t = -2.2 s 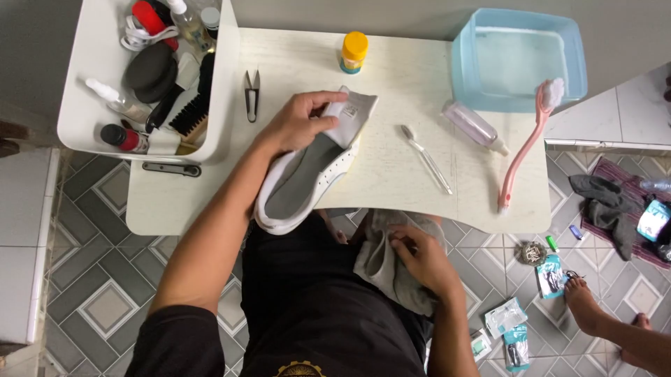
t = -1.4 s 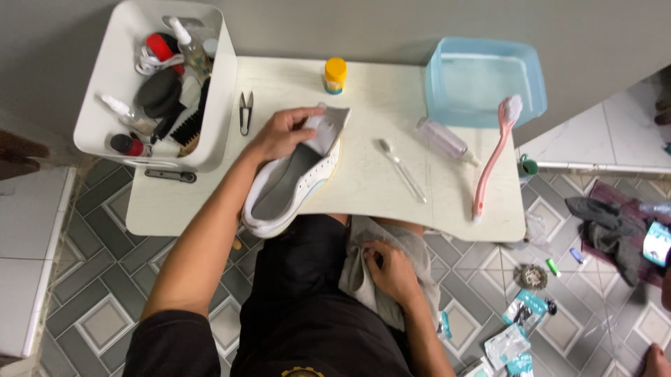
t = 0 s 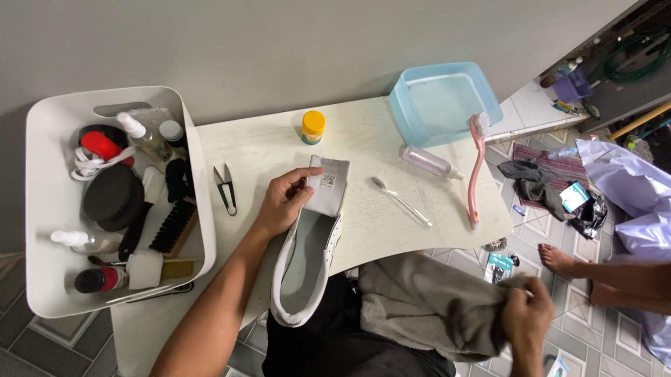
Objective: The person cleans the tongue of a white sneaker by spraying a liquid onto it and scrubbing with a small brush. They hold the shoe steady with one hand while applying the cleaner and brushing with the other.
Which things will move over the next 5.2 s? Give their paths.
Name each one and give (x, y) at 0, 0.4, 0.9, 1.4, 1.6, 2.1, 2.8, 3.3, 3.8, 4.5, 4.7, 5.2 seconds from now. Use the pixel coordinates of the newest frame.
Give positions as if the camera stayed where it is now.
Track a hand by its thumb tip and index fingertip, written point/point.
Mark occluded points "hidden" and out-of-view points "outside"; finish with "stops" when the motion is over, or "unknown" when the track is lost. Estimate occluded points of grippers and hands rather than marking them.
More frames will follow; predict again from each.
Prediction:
grey towel: (432, 307) (441, 307) (400, 292) (403, 286) (392, 290) stops
left hand: (311, 188)/(323, 172) (312, 188)/(323, 173) (309, 188)/(321, 171) (310, 187)/(321, 171) (309, 188)/(321, 171) (305, 193)/(314, 168) (296, 186)/(296, 158) (297, 190)/(297, 166) (294, 179)/(290, 162) (300, 192)/(291, 166) (300, 187)/(296, 181) (300, 185)/(310, 176)
right hand: (518, 294)/(506, 283) (568, 308)/(559, 298) (413, 291)/(423, 262) (373, 289)/(374, 263) (400, 257)/(395, 243) (409, 188)/(417, 159) (337, 191)/(339, 176) (339, 192)/(342, 178) (338, 193)/(345, 176) (338, 192)/(345, 175) (339, 191)/(345, 176) (399, 177)/(417, 149)

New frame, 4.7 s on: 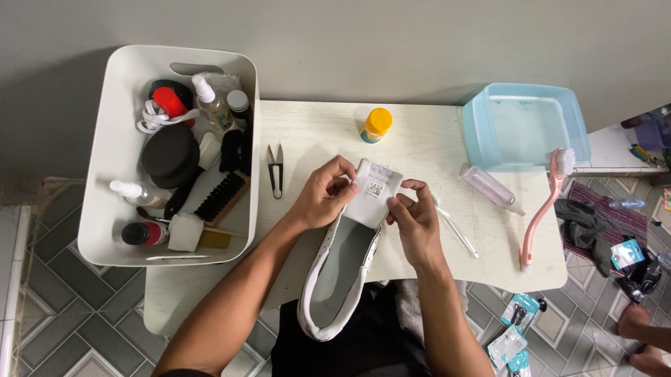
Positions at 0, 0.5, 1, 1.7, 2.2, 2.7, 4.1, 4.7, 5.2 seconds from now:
clear lilac spray bottle: (492, 190) (492, 190) (488, 206) (474, 254) (422, 226) (402, 223) (406, 223) (403, 208) (417, 216)
left hand: (353, 187)/(351, 180) (354, 185)/(367, 178) (349, 184)/(362, 168) (347, 184)/(361, 171) (349, 186)/(363, 166) stops
right hand: (392, 201)/(402, 185) (460, 200)/(488, 175) (472, 190)/(487, 202) (490, 242)/(478, 197) (404, 234)/(427, 189) (393, 221)/(386, 192) (398, 228)/(390, 198) (392, 211)/(385, 179) (401, 220)/(400, 195)

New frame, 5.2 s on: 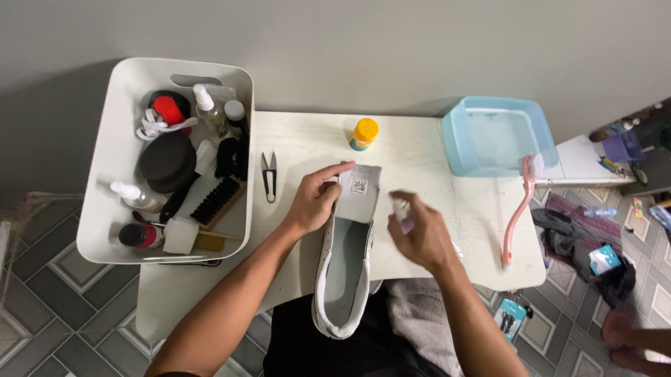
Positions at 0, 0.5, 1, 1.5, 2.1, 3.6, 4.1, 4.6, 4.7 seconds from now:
clear lilac spray bottle: (404, 216) (387, 228) (399, 217) (450, 174) stops
small clear toothbrush: (456, 249) (456, 249) (456, 249) (456, 249) (456, 249) (400, 194) (403, 198) (442, 184) (510, 166)
left hand: (335, 189)/(351, 167) (335, 191)/(352, 169) (334, 190)/(350, 169) (335, 190)/(349, 168) (340, 187)/(349, 166) (336, 202)/(358, 159) (336, 204)/(358, 161) (333, 205)/(356, 162) (337, 198)/(355, 162)
right hand: (389, 221)/(387, 197) (380, 231)/(368, 206) (388, 220)/(382, 194) (443, 162)/(476, 145) (436, 231)/(461, 210) (403, 205)/(398, 209) (407, 208)/(398, 209) (441, 198)/(437, 193) (507, 178)/(511, 168)

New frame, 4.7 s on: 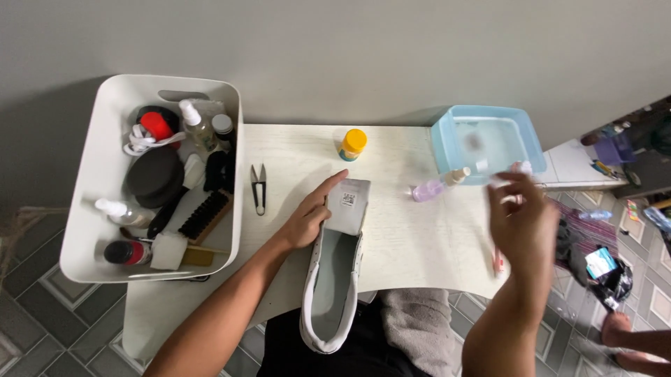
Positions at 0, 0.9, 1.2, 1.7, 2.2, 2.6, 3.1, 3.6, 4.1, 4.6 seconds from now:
small clear toothbrush: (491, 178) (467, 182) (384, 205) (375, 203) (364, 205) (361, 208) (365, 203) (370, 198) (383, 208) (387, 214)
left hand: (327, 209)/(344, 173) (327, 202)/(346, 171) (325, 192)/(344, 166) (322, 193)/(342, 170) (319, 189)/(340, 169) (318, 189)/(338, 169) (324, 210)/(333, 167) (325, 212)/(332, 170) (329, 208)/(351, 186) (328, 200)/(345, 180)
right hand: (495, 186)/(498, 177) (477, 190)/(473, 190) (394, 213)/(389, 207) (389, 206)/(381, 206) (378, 208)/(368, 211) (376, 210)/(370, 213) (379, 206)/(371, 205) (386, 199)/(379, 202) (395, 212)/(388, 212) (400, 217)/(392, 218)

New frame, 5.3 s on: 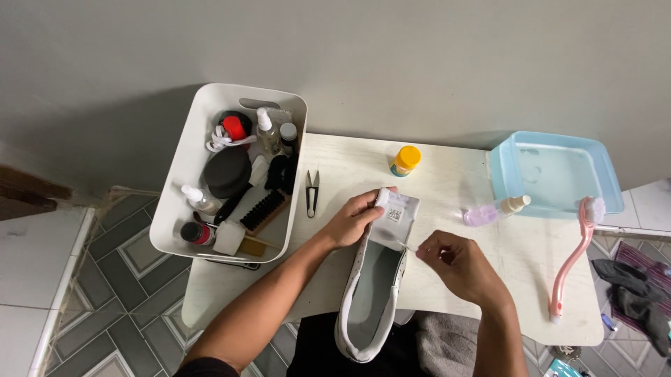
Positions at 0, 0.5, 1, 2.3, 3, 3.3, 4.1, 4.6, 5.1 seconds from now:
white sneaker: (374, 275) (376, 276) (375, 275) (375, 274) (375, 273) (373, 274) (389, 274) (393, 267) (382, 262)
small clear toothbrush: (411, 248) (411, 245) (409, 239) (429, 240) (424, 256) (428, 247) (414, 213) (419, 190) (411, 197)
left hand: (381, 209)/(395, 192) (383, 205)/(397, 192) (382, 198)/(399, 196) (384, 205)/(387, 217) (386, 204)/(389, 217) (385, 206)/(394, 211) (386, 200)/(397, 197) (399, 202)/(396, 212) (385, 198)/(388, 206)
right hand: (427, 254)/(422, 257) (421, 248)/(417, 251) (417, 245)/(413, 245) (439, 251)/(436, 254) (432, 257)/(427, 259) (436, 255)/(428, 254) (421, 219)/(414, 213) (423, 195)/(421, 188) (417, 203)/(419, 202)

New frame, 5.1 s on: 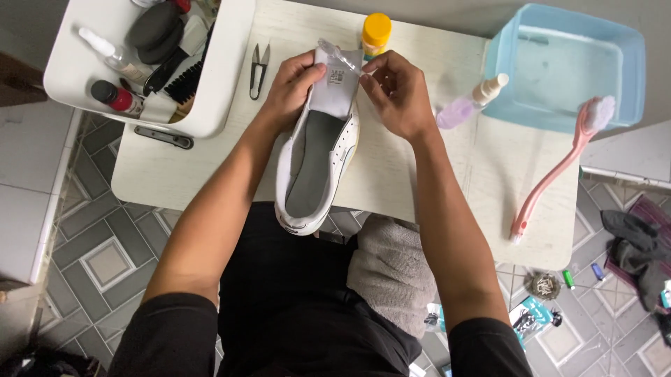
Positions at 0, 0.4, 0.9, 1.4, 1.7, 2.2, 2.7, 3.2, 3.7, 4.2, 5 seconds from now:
small clear toothbrush: (358, 69) (358, 69) (362, 73) (378, 62) (389, 66) (384, 74) (389, 67) (379, 67) (372, 68) (381, 69) (367, 88)
left hand: (326, 67)/(330, 79) (324, 66)/(328, 79) (324, 68)/(341, 62) (334, 56)/(337, 70) (330, 30)/(336, 57) (325, 25)/(342, 47) (327, 38)/(350, 43) (326, 39)/(351, 40) (327, 39)/(351, 41) (325, 38)/(350, 44) (322, 30)/(344, 50)
right hand: (364, 77)/(368, 77) (364, 77)/(366, 75) (365, 79)/(367, 78) (388, 91)/(375, 66) (410, 53)/(386, 68) (378, 75)/(373, 81) (393, 61)/(377, 74) (393, 59)/(377, 70) (385, 61)/(370, 72) (393, 62)/(376, 75) (372, 80)/(360, 94)

